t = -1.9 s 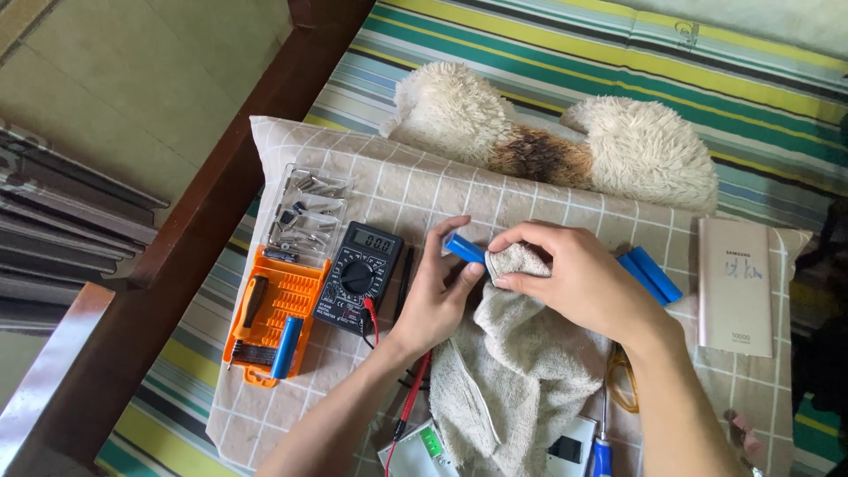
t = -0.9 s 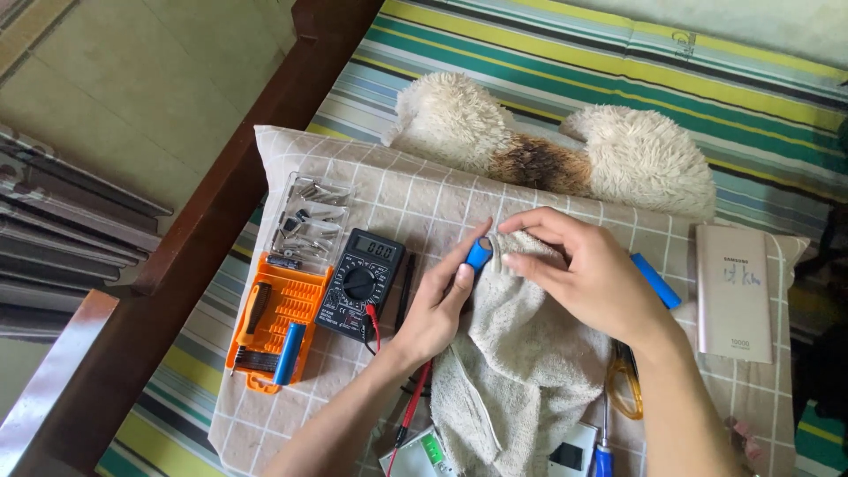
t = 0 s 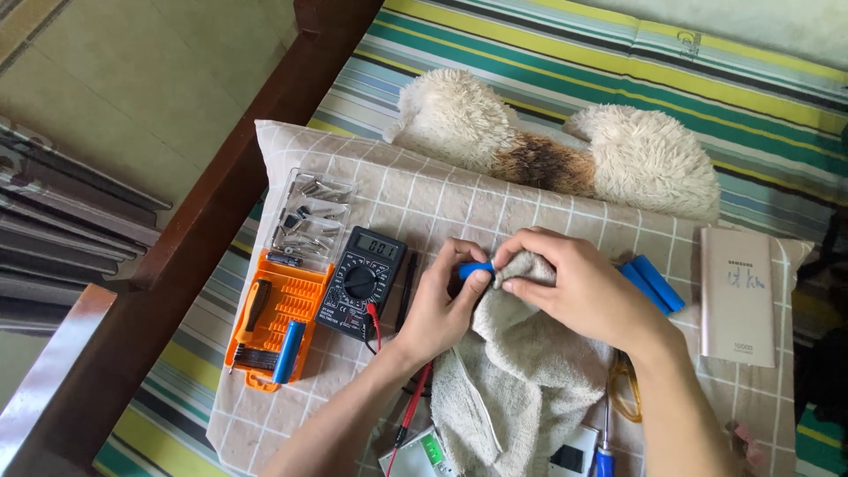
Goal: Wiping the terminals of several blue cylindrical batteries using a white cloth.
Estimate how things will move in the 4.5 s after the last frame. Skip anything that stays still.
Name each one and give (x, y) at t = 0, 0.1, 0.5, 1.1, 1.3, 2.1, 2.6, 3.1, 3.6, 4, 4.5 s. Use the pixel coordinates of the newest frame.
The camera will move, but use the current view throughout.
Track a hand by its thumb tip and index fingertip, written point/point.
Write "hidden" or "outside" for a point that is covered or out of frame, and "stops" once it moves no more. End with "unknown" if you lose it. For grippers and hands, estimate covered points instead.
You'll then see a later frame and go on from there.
blue cylindrical battery: (477, 270) (475, 270) (465, 270) (482, 283) (482, 282) (479, 277) (470, 269) (461, 261) (473, 254) (469, 257) hidden
left hand: (490, 269)/(487, 257) (488, 269)/(490, 251) (486, 267)/(496, 244) (510, 284)/(506, 248) (505, 282)/(501, 247) (467, 264)/(487, 281) (477, 267)/(496, 267) (467, 267)/(474, 290) (458, 265)/(450, 301) (459, 265)/(449, 300) (470, 265)/(477, 286)
right hand: (512, 291)/(496, 268) (510, 291)/(495, 264) (509, 277)/(490, 259) (514, 295)/(499, 272) (511, 293)/(494, 276) (508, 304)/(503, 280) (486, 300)/(474, 255) (489, 286)/(481, 262) (493, 291)/(478, 258) (499, 293)/(496, 261) (501, 292)/(488, 243)

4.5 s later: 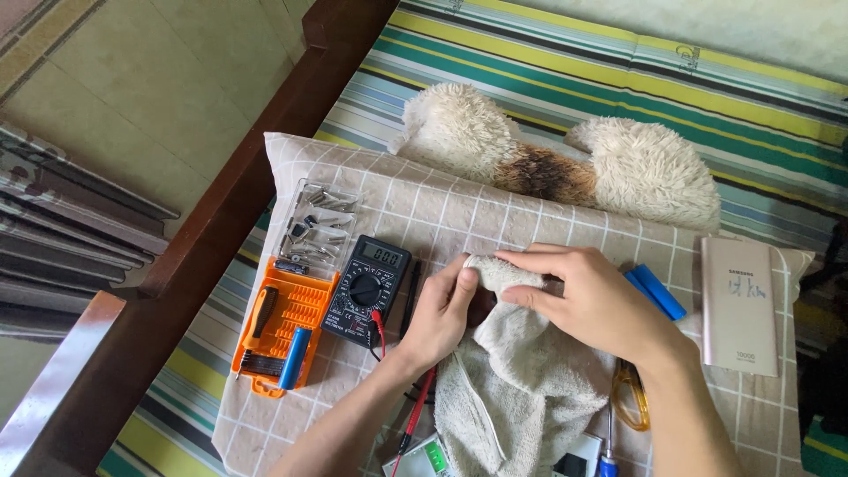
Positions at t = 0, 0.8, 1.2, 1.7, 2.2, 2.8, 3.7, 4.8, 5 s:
left hand: (473, 273)/(479, 294) (463, 270)/(478, 301) (459, 278)/(463, 302) (462, 268)/(470, 298) (464, 269)/(477, 304) (466, 271)/(471, 301) (473, 270)/(496, 280) (504, 278)/(488, 294) (498, 291)/(482, 311)
right hand: (503, 299)/(490, 251) (510, 318)/(496, 271) (512, 302)/(502, 262) (513, 301)/(504, 260) (519, 314)/(503, 280) (513, 304)/(495, 273) (511, 291)/(497, 258) (508, 302)/(493, 268) (503, 307)/(490, 272)

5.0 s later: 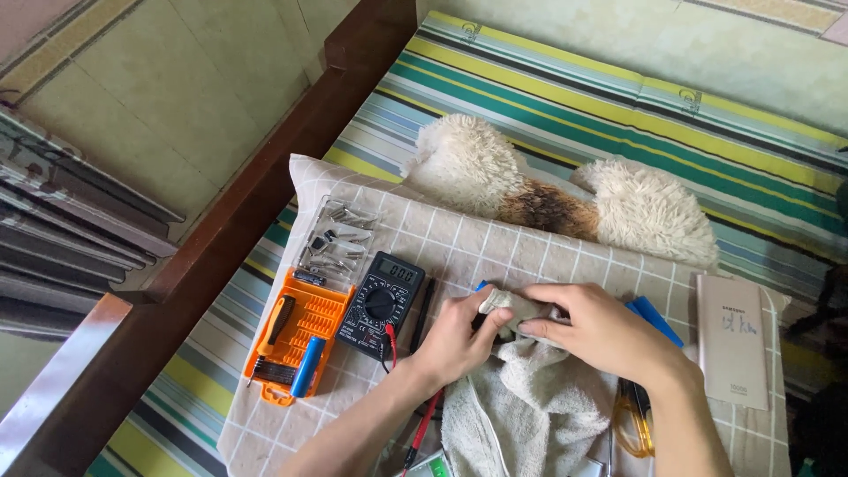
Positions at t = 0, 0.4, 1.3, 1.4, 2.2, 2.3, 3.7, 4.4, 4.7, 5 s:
blue cylindrical battery: hidden hidden hidden hidden (489, 294) (493, 296) (502, 312) (510, 306) (505, 294) (499, 308)
left hand: (509, 312)/(493, 331) (506, 303)/(494, 306) (492, 303)/(493, 333) (487, 294)/(493, 334) (519, 310)/(504, 293) (523, 312)/(506, 291) (522, 324)/(507, 293) (519, 315)/(513, 286) (495, 299)/(498, 285) (509, 319)/(499, 298)
right hand: (515, 327)/(501, 294) (526, 307)/(517, 277) (528, 334)/(525, 299) (523, 335)/(525, 305) (542, 324)/(524, 297) (543, 329)/(529, 302) (527, 313)/(519, 294) (520, 328)/(522, 308) (542, 316)/(532, 294) (556, 310)/(540, 287)

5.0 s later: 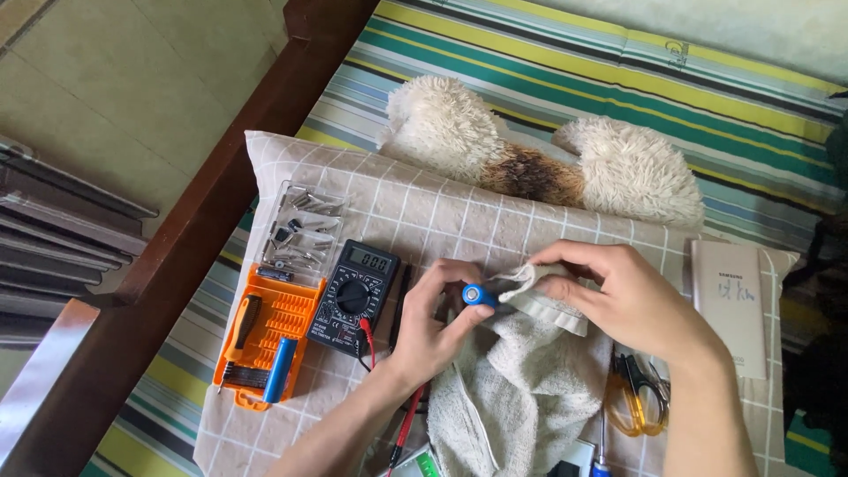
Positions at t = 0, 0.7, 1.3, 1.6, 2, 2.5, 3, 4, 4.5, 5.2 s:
blue cylindrical battery: (478, 295) (477, 290) (476, 285) (477, 277) (474, 283) (468, 277) (466, 279) (487, 289) (494, 281) (473, 279)
left hand: (488, 308)/(478, 283) (455, 290)/(466, 270) (484, 297)/(474, 282) (484, 288)/(484, 259) (487, 292)/(493, 257) (466, 277)/(476, 262) (454, 280)/(476, 269) (492, 307)/(477, 287) (491, 299)/(484, 259) (478, 285)/(480, 291)
right hand: (541, 293)/(523, 268) (478, 308)/(469, 288) (487, 312)/(480, 283) (504, 295)/(494, 262) (499, 277)/(513, 326) (497, 291)/(485, 269) (520, 284)/(496, 272) (502, 312)/(484, 277) (501, 305)/(490, 254) (490, 306)/(480, 274)

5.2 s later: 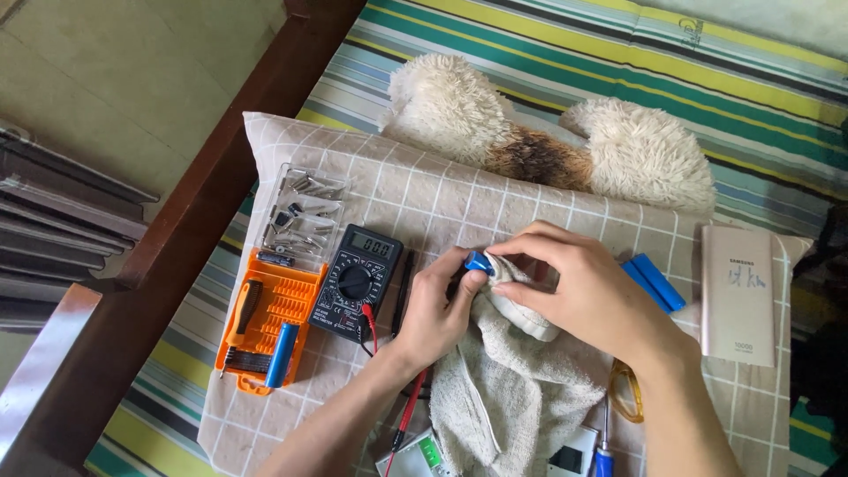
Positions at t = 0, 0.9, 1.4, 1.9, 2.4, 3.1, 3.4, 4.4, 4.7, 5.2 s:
blue cylindrical battery: (478, 264) hidden hidden (468, 292) (464, 298) (464, 268) (490, 274) (475, 270) (489, 275) (488, 262)
left hand: (483, 270)/(485, 276) (521, 316)/(514, 278) (519, 313)/(504, 288) (482, 256)/(477, 273) (443, 250)/(464, 273) (473, 267)/(463, 257) (493, 279)/(487, 254) (472, 272)/(477, 252) (501, 283)/(493, 259) (491, 272)/(478, 242)
right hand: (495, 291)/(486, 259) (525, 276)/(531, 281) (507, 264)/(517, 273) (476, 258)/(475, 240) (530, 278)/(518, 275) (506, 304)/(485, 279) (522, 290)/(506, 257) (524, 284)/(516, 258) (527, 290)/(523, 273) (515, 294)/(513, 280)

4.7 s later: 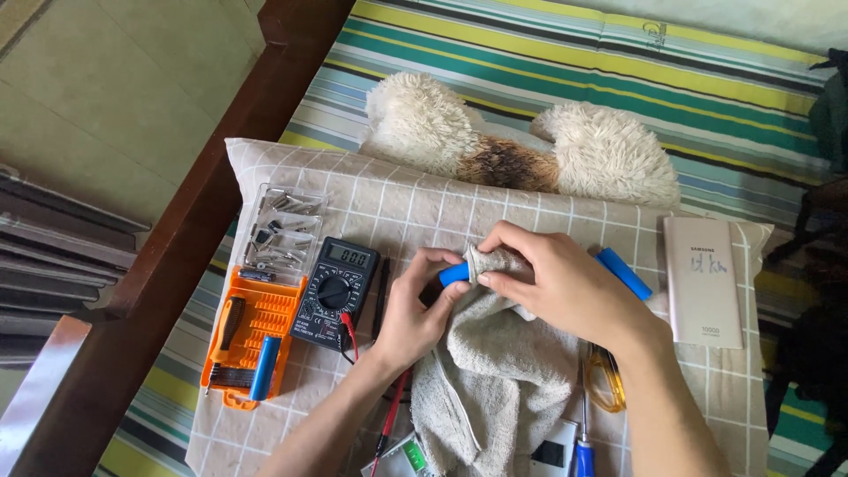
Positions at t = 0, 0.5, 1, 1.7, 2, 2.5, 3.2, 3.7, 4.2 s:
blue cylindrical battery: (456, 274) (454, 262) (468, 265) (468, 267) (445, 254) (446, 276) (465, 268) (462, 282) (456, 267)
left hand: (469, 282)/(461, 259) (458, 272)/(445, 244) (468, 275)/(474, 269) (466, 273)/(472, 261) (439, 262)/(449, 243) (456, 272)/(466, 258) (458, 268)/(464, 250) (446, 264)/(443, 308) (456, 267)/(461, 260)
right hand: (489, 285)/(485, 270) (479, 290)/(479, 278) (484, 294)/(490, 280) (483, 297)/(488, 288) (488, 287)/(487, 279) (475, 278)/(470, 261) (495, 283)/(483, 259) (484, 287)/(478, 267) (477, 273)/(470, 248)

